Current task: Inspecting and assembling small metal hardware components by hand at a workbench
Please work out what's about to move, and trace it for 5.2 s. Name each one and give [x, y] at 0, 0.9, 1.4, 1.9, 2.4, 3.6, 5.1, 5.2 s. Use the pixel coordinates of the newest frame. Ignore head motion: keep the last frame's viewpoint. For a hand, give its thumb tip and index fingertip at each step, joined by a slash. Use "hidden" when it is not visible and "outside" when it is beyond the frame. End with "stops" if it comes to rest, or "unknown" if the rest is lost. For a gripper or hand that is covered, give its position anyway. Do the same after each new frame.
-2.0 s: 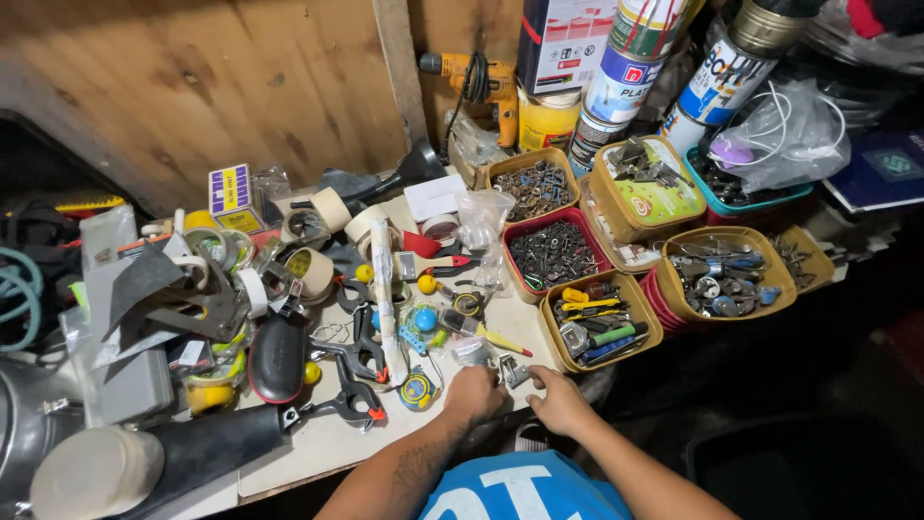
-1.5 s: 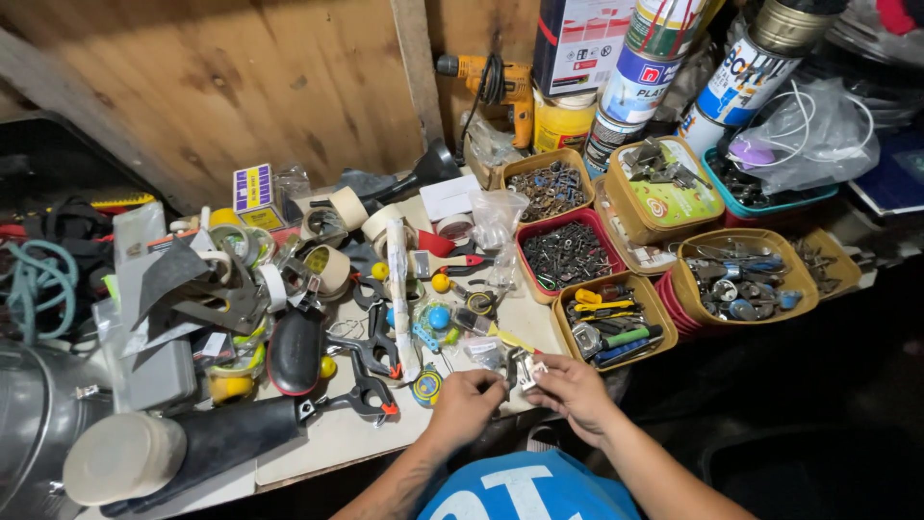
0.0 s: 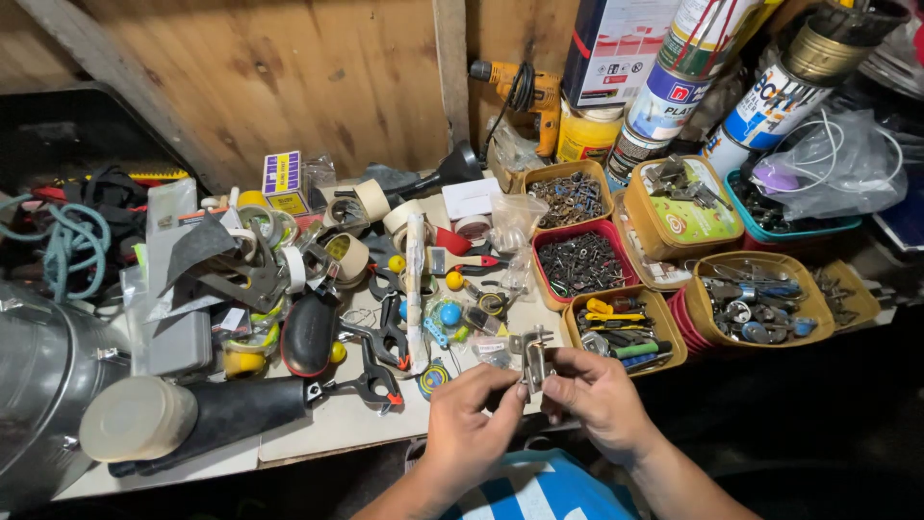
metal clamp assembly with wing screw: [531, 361] [533, 375] [533, 372] [536, 366] [540, 371] [532, 372] [542, 378] [542, 378]
left hand: [521, 385]/[527, 383] [521, 403]/[517, 389] [522, 397]/[518, 385] [537, 409]/[519, 378] [529, 393]/[521, 364] [513, 362]/[511, 349] [518, 374]/[517, 358] [520, 374]/[518, 362]
right hand: [543, 386]/[535, 360] [542, 383]/[538, 351] [538, 370]/[534, 361] [550, 360]/[540, 344] [552, 374]/[538, 366] [537, 372]/[528, 355] [554, 367]/[544, 357] [553, 369]/[545, 358]

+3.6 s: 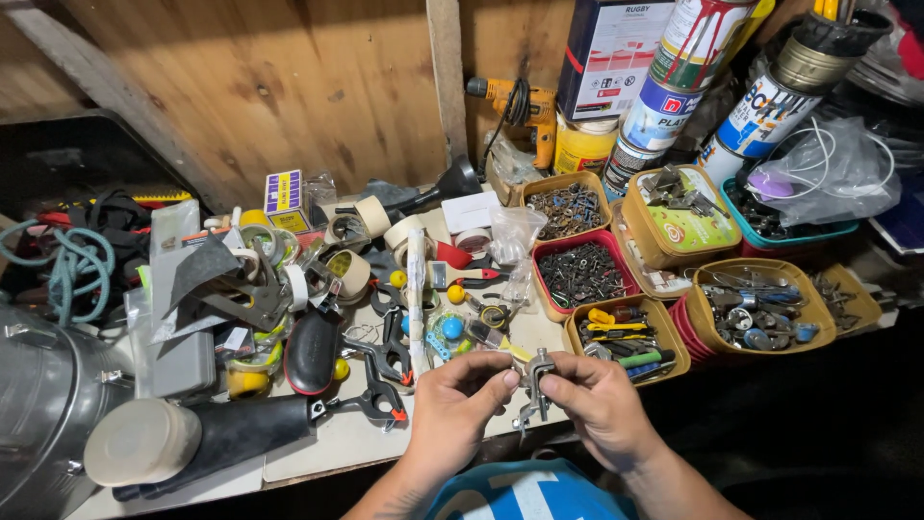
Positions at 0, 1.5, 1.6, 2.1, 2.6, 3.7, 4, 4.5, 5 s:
metal clamp assembly with wing screw: [534, 384] [544, 390] [545, 390] [551, 396] [552, 398] [555, 396] [558, 392] stops
left hand: [515, 375]/[513, 362] [520, 387]/[519, 371] [522, 386]/[520, 375] [532, 395]/[521, 386] [536, 399]/[527, 389] [521, 384]/[521, 390] [520, 381]/[518, 391] [560, 437]/[541, 408] [543, 426]/[540, 411]
right hand: [540, 385]/[531, 368] [556, 379]/[546, 369] [556, 381]/[547, 370] [557, 377]/[542, 375] [560, 378]/[545, 377] [565, 391]/[560, 375] [567, 383]/[561, 362] [574, 362]/[558, 362] [573, 365]/[563, 364]

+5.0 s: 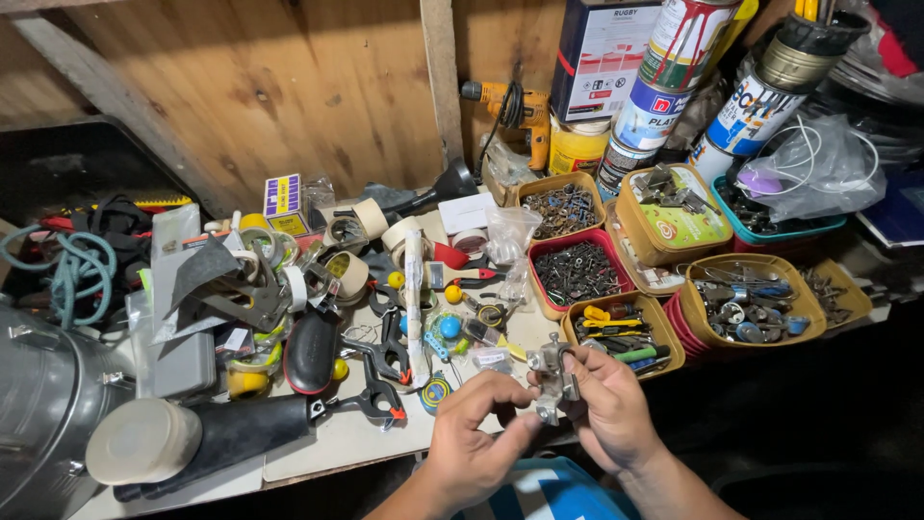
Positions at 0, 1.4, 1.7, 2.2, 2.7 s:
metal clamp assembly with wing screw: [550, 377] [526, 375] [526, 375] [532, 372] [523, 363]
left hand: [535, 415]/[532, 401] [510, 374]/[505, 348] [510, 375]/[505, 350] [515, 374]/[511, 348] [511, 364]/[505, 339]
right hand: [566, 359]/[557, 359] [527, 409]/[531, 361] [527, 406]/[529, 362] [530, 402]/[536, 352] [560, 364]/[548, 343]

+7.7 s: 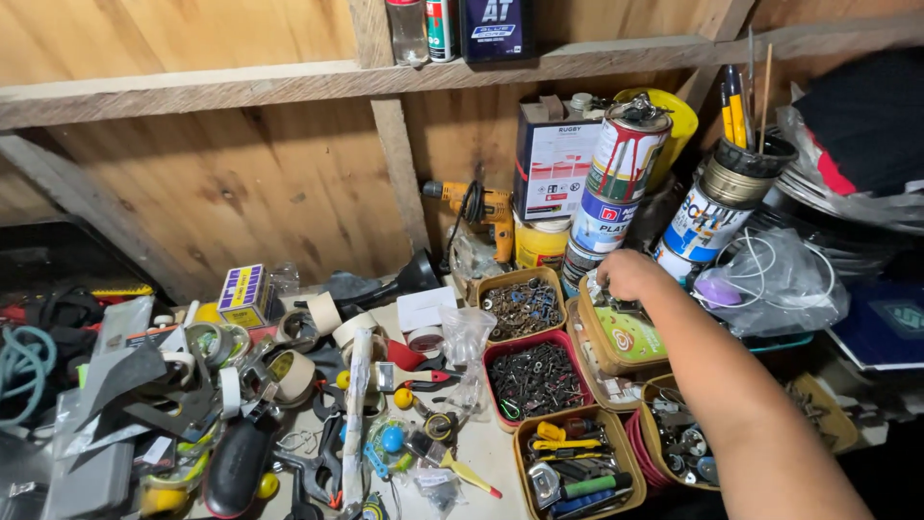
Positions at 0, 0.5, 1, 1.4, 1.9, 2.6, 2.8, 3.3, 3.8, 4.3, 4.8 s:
metal clamp assembly with wing screw: hidden hidden [368, 513] outside outside [408, 514] [423, 498] [430, 495] [447, 469] stops
small metal angle bracket: [598, 287] [621, 275] [570, 278] [411, 394] [361, 475] [362, 479] [369, 480] [375, 465] [374, 473] [395, 480] [397, 483]
right hand: [610, 283]/[598, 285] [630, 281]/[624, 269] [575, 288]/[564, 269] [418, 421]/[405, 425] [383, 499]/[363, 508] outside/[408, 482] [414, 503]/[417, 472] [408, 515]/[424, 477] [431, 493]/[444, 451] [437, 493]/[448, 452] [440, 490]/[446, 446]

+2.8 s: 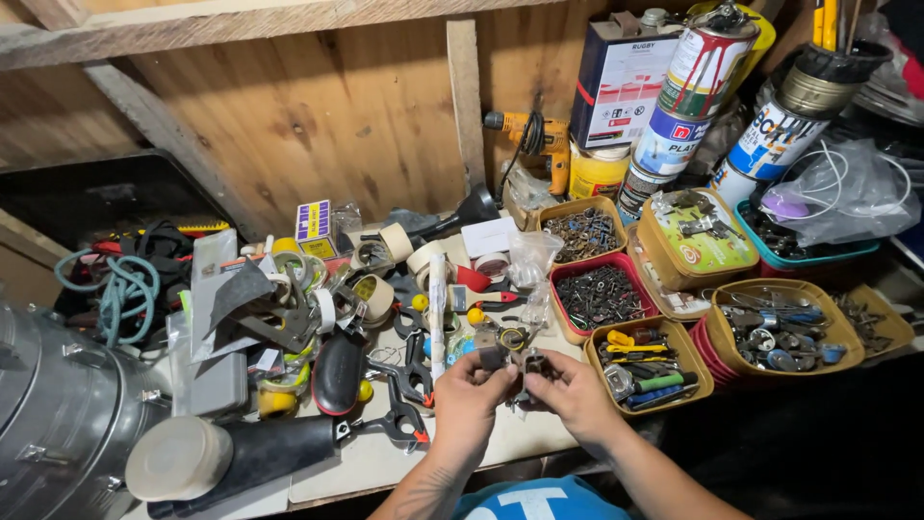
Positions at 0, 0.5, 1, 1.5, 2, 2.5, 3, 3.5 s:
metal clamp assembly with wing screw: [531, 377] [539, 373] [557, 349] [559, 351] [555, 354] [560, 354] [555, 354] [554, 358]
small metal angle bracket: [492, 357] [500, 342] [500, 347] [522, 351] [524, 354] [526, 353] [528, 356] [532, 361]
left hand: [513, 369]/[506, 359] [497, 355]/[512, 355] [512, 367]/[515, 368] [522, 388]/[528, 369] [516, 385]/[522, 369] [520, 389]/[519, 371] [522, 391]/[524, 376] [522, 393]/[529, 380]
right hand: [526, 379]/[522, 359] [522, 388]/[531, 360] [546, 367]/[550, 336] [552, 367]/[553, 337] [552, 365]/[549, 333] [558, 364]/[556, 330] [555, 363]/[552, 332] [554, 363]/[548, 335]

